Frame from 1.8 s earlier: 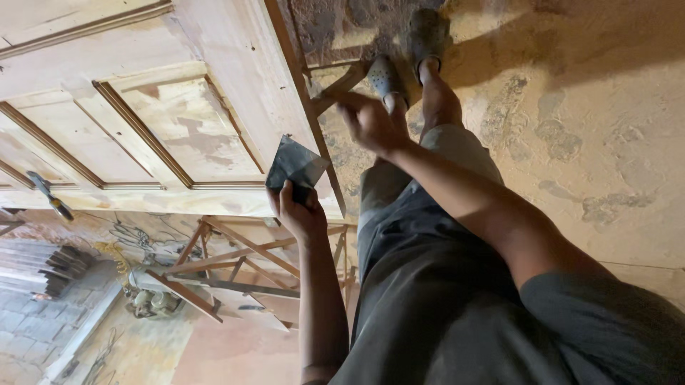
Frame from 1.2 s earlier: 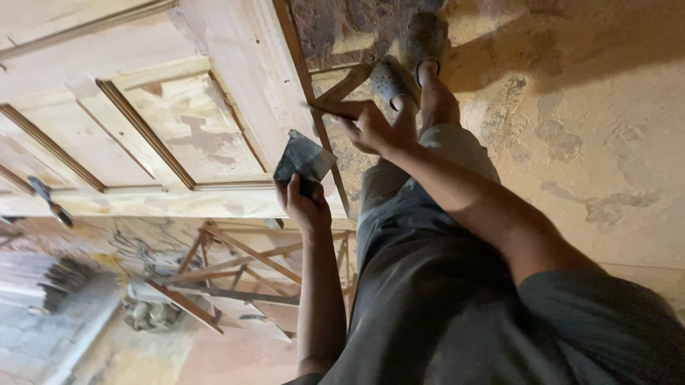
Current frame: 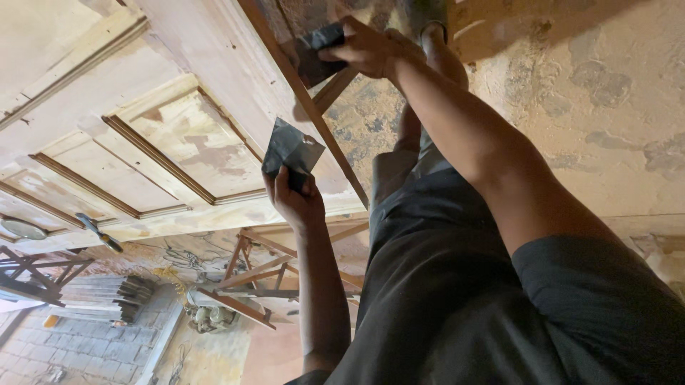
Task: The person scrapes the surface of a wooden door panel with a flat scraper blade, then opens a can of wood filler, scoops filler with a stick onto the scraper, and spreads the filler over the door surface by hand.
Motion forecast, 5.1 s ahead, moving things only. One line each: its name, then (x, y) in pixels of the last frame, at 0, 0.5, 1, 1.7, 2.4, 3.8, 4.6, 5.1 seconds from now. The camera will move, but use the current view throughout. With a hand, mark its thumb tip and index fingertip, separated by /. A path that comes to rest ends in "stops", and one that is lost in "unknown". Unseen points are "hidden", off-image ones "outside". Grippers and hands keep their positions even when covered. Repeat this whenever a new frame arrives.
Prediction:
small steel scraper blade with black grip: (291, 153) (282, 148) (263, 148) (264, 143) (262, 140) (329, 154) (319, 166) (316, 165)
wide dark steel scraper blade with black grip: (315, 55) (306, 43) (304, 62) (309, 71) (323, 83) (332, 93) (307, 144) (306, 143)
left hand: (282, 168)/(275, 159) (273, 164)/(266, 152) (256, 163)/(248, 152) (258, 157)/(249, 146) (254, 153)/(245, 141) (317, 168)/(320, 159) (308, 179)/(310, 175) (304, 177)/(309, 171)
right hand: (310, 53)/(314, 29) (304, 44)/(311, 21) (310, 62)/(303, 41) (319, 72)/(311, 68) (327, 88)/(319, 89) (348, 93)/(347, 84) (309, 62)/(305, 59) (310, 63)/(306, 57)

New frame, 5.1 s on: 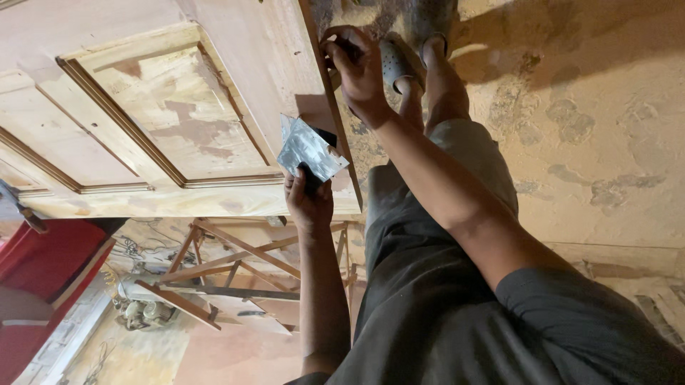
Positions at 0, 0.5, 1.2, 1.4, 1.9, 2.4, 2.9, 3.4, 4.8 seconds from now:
small steel scraper blade with black grip: (312, 157) (311, 158) (308, 155) (306, 156) (308, 158) (341, 166) (377, 155) (358, 142) (153, 1)
wide dark steel scraper blade with black grip: (304, 130) (302, 131) (301, 128) (299, 130) (304, 131) (349, 130) (390, 98) (413, 134) (344, 131)
left hand: (297, 169)/(304, 162) (296, 171)/(302, 164) (293, 168)/(300, 163) (291, 170)/(300, 167) (294, 171)/(300, 165) (321, 169)/(330, 162) (354, 161)/(362, 162) (340, 148)/(348, 137) (172, 40)/(147, 33)
right hand: (327, 41)/(322, 34) (329, 52)/(319, 39) (318, 55)/(321, 47) (320, 61)/(329, 57) (348, 74)/(356, 67) (398, 119)/(390, 92) (432, 106)/(421, 91) (420, 137)/(418, 126) (345, 105)/(341, 77)

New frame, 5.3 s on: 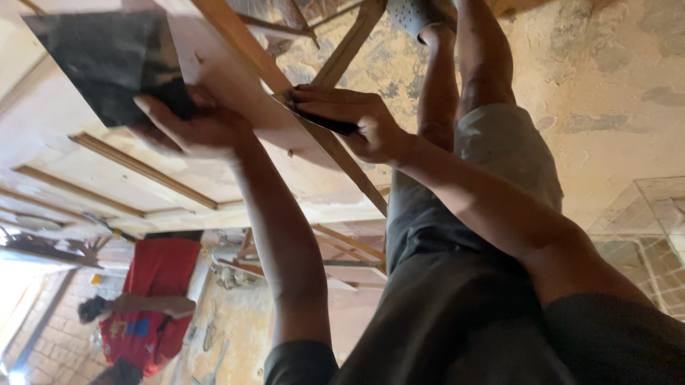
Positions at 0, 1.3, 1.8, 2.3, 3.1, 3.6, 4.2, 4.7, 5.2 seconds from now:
small steel scraper blade with black grip: (109, 66) (316, 133) (178, 70) (155, 89) (147, 96) (138, 93) (331, 129) (226, 136) (196, 97)
wide dark steel scraper blade with black grip: (312, 113) (347, 121) (315, 34) (297, 61) (322, 109) (333, 129) (403, 157) (376, 126) (296, 13)
left hand: (141, 105)/(124, 98) (302, 147)/(298, 126) (178, 107)/(152, 96) (162, 128)/(133, 113) (160, 133)/(126, 123) (152, 130)/(119, 120) (312, 153)/(298, 135) (227, 155)/(202, 144) (205, 128)/(176, 120)
right hand: (317, 121)/(300, 104) (382, 120)/(354, 137) (327, 45)/(305, 21) (308, 65)/(283, 53) (321, 125)/(306, 110) (337, 137)/(320, 132) (422, 159)/(404, 135) (380, 112)/(355, 112) (305, 23)/(293, 17)

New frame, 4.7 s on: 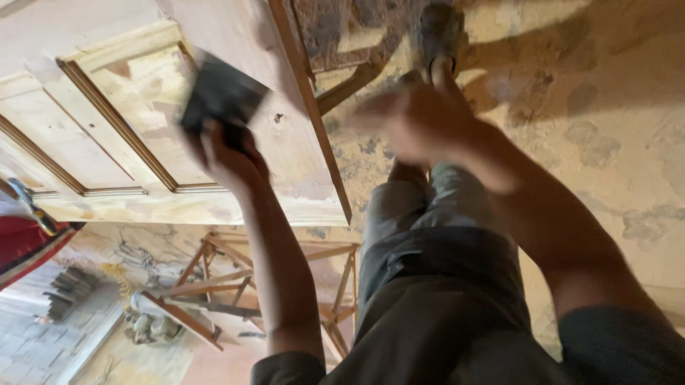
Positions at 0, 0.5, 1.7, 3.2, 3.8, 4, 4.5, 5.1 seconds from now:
small steel scraper blade with black grip: (223, 99) (204, 66) (203, 67) (202, 71) (210, 70) (211, 65) (201, 66) (198, 66)
wide dark steel scraper blade with black grip: (364, 121) (319, 13) hidden (316, 17) (292, 57) (293, 78) (304, 33) (317, 42)
left hand: (218, 116)/(195, 101) (202, 93)/(175, 81) (198, 94)/(172, 81) (197, 101)/(173, 89) (203, 99)/(180, 87) (218, 102)/(185, 95) (198, 95)/(172, 82) (194, 95)/(166, 82)
right hand: (370, 108)/(348, 104) (323, 22)/(314, 17) unknown

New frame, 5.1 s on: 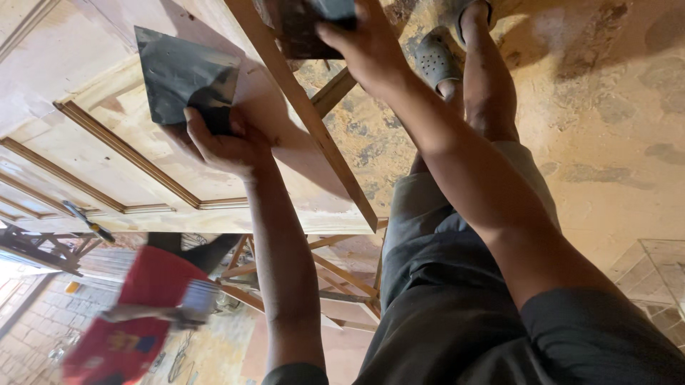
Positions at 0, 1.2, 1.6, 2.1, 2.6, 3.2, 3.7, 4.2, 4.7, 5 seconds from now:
small steel scraper blade with black grip: (186, 81) (182, 79) (185, 67) (194, 55) (381, 207) (297, 210) (335, 253) (334, 232) (412, 168) (403, 189)
wide dark steel scraper blade with black grip: (312, 27) (329, 76) (347, 158) (365, 164) (432, 270) (439, 192) (329, 158) (345, 198) (481, 67) (398, 82)
left hand: (188, 115)/(159, 104) (184, 113)/(158, 98) (188, 102)/(159, 88) (192, 78)/(160, 66) (374, 194)/(359, 172) (304, 209)/(283, 200) (332, 261)/(324, 259) (323, 247)/(320, 242) (392, 183)/(390, 167) (394, 208)/(392, 194)
right hand: (319, 33)/(318, 21) (330, 79)/(302, 69) (351, 143)/(324, 139) (373, 153)/(364, 142) (465, 249)/(440, 233) (454, 175)/(429, 166) (326, 159)/(335, 158) (341, 183)/(336, 179) (471, 80)/(467, 69) (397, 87)/(395, 96)

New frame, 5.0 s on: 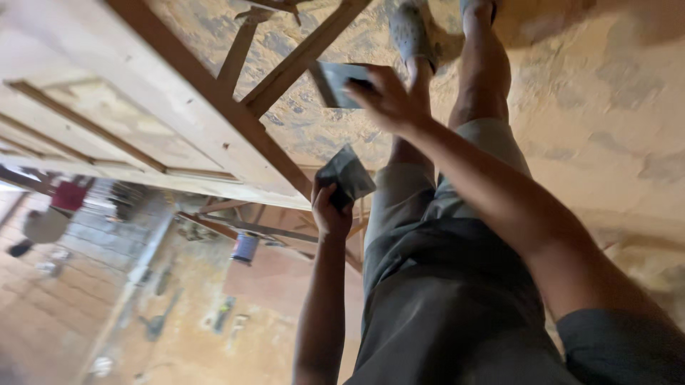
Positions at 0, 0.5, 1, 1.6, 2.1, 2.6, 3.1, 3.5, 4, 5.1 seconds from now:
small steel scraper blade with black grip: (345, 178) (339, 196) (292, 220) (291, 239) (311, 262) (330, 272) (325, 270) (326, 271) hidden hidden
wide dark steel scraper blade with black grip: (342, 84) (330, 128) (274, 216) (260, 224) (299, 258) (326, 267) (325, 268) (324, 268) hidden hidden
left hand: (339, 191)/(337, 179) (340, 200)/(334, 192) (313, 215)/(307, 205) (303, 228)/(301, 223) (316, 251)/(317, 245) (329, 264)/(336, 261) (327, 265)/(326, 258) (324, 247)/(327, 241) (309, 208)/(328, 203) (315, 198)/(303, 177)
right hand: (344, 84)/(345, 90) (346, 119)/(345, 112) (291, 201)/(277, 194) (244, 215)/(240, 212) (298, 251)/(297, 244) (305, 252)/(309, 245) (308, 241)/(312, 235) (309, 230)/(321, 231) (306, 197)/(327, 201) unknown

